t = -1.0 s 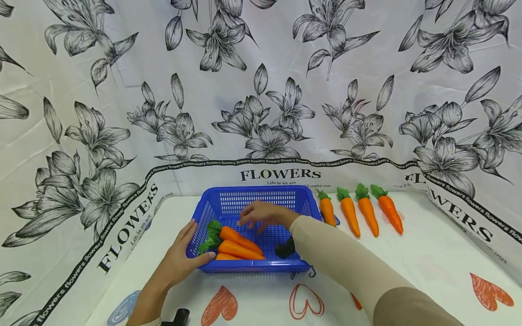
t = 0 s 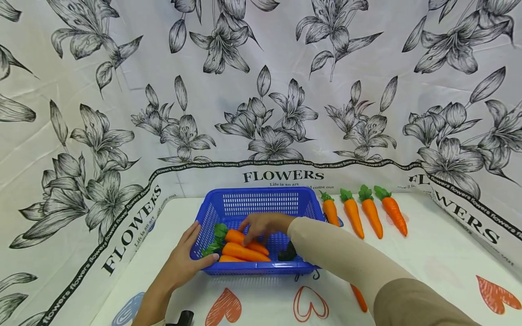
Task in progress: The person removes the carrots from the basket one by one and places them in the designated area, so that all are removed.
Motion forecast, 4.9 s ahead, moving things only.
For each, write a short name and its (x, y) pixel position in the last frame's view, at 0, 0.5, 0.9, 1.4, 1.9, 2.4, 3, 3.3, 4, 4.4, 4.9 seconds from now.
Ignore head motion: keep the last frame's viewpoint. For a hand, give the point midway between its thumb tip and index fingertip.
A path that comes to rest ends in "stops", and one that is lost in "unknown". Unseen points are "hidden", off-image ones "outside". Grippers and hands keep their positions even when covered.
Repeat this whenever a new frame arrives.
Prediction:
orange toy carrot with green leaves: (241, 239) (244, 228) (250, 212) (255, 203) (277, 197) (302, 193) (317, 201) (328, 203) (356, 204) (369, 205) (388, 209)
right hand: (233, 242) (236, 228) (242, 212) (248, 202) (271, 196) (297, 190) (315, 198) (325, 200) (354, 203) (369, 204) (386, 208)

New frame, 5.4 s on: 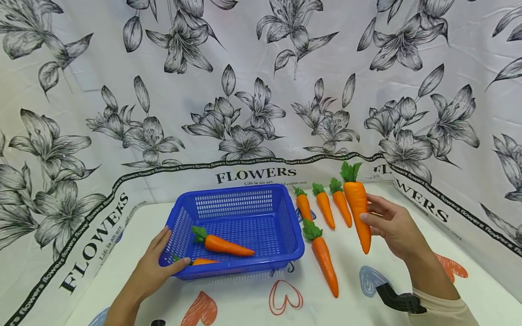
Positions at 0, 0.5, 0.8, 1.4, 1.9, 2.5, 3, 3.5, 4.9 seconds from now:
orange toy carrot with green leaves: (358, 207) (359, 215) (356, 218) (350, 229) (346, 242) (348, 246) (347, 248) (343, 249) (340, 248)
right hand: (355, 207) (357, 214) (355, 217) (348, 227) (344, 240) stops

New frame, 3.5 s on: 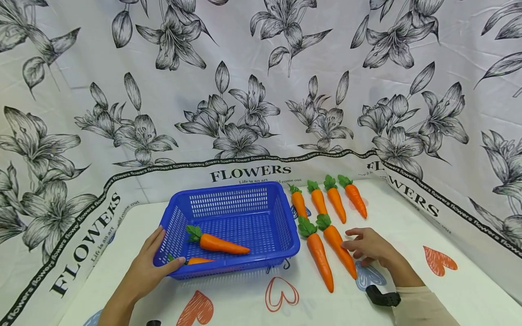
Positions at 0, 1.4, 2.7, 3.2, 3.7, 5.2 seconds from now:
orange toy carrot with green leaves: (338, 245) (328, 235) stops
right hand: (339, 242) (339, 241) (347, 188) (327, 179) (302, 178) (222, 179)

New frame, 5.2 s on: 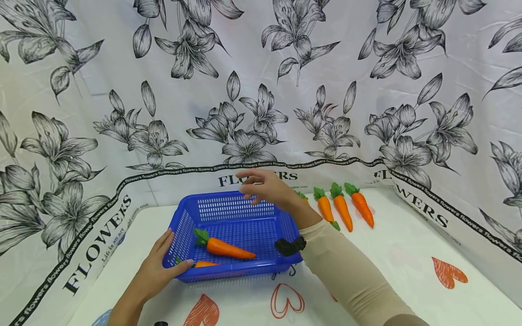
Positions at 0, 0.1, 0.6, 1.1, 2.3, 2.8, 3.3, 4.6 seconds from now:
orange toy carrot with green leaves: (226, 248) (226, 248) (226, 248) (226, 248) (223, 252) (220, 257) (223, 257) (216, 228)
right hand: (232, 183) (229, 183) (216, 194) (210, 219) (214, 250) (215, 255) (217, 257) (209, 229)

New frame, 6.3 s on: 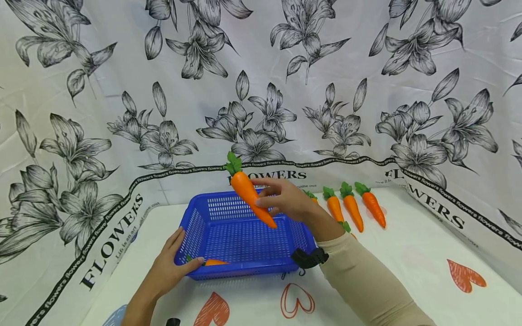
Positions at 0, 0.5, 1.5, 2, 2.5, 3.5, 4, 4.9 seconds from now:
orange toy carrot with green leaves: (250, 194) (266, 197) (300, 204) (322, 206) (342, 208) (382, 211) (387, 223) (384, 238)
right hand: (247, 193) (263, 196) (298, 203) (321, 205) (341, 207) (382, 209) (385, 221) (381, 236)

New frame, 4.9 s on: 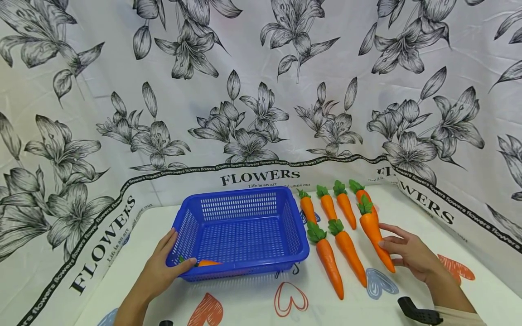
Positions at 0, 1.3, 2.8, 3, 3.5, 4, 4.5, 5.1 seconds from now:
orange toy carrot with green leaves: (375, 235) (372, 250) (367, 250) (367, 250) (367, 250) (367, 250) (367, 250) hidden
right hand: (373, 233) (371, 250) (387, 228) (391, 218) (387, 202) (369, 186) (338, 173) (286, 170)

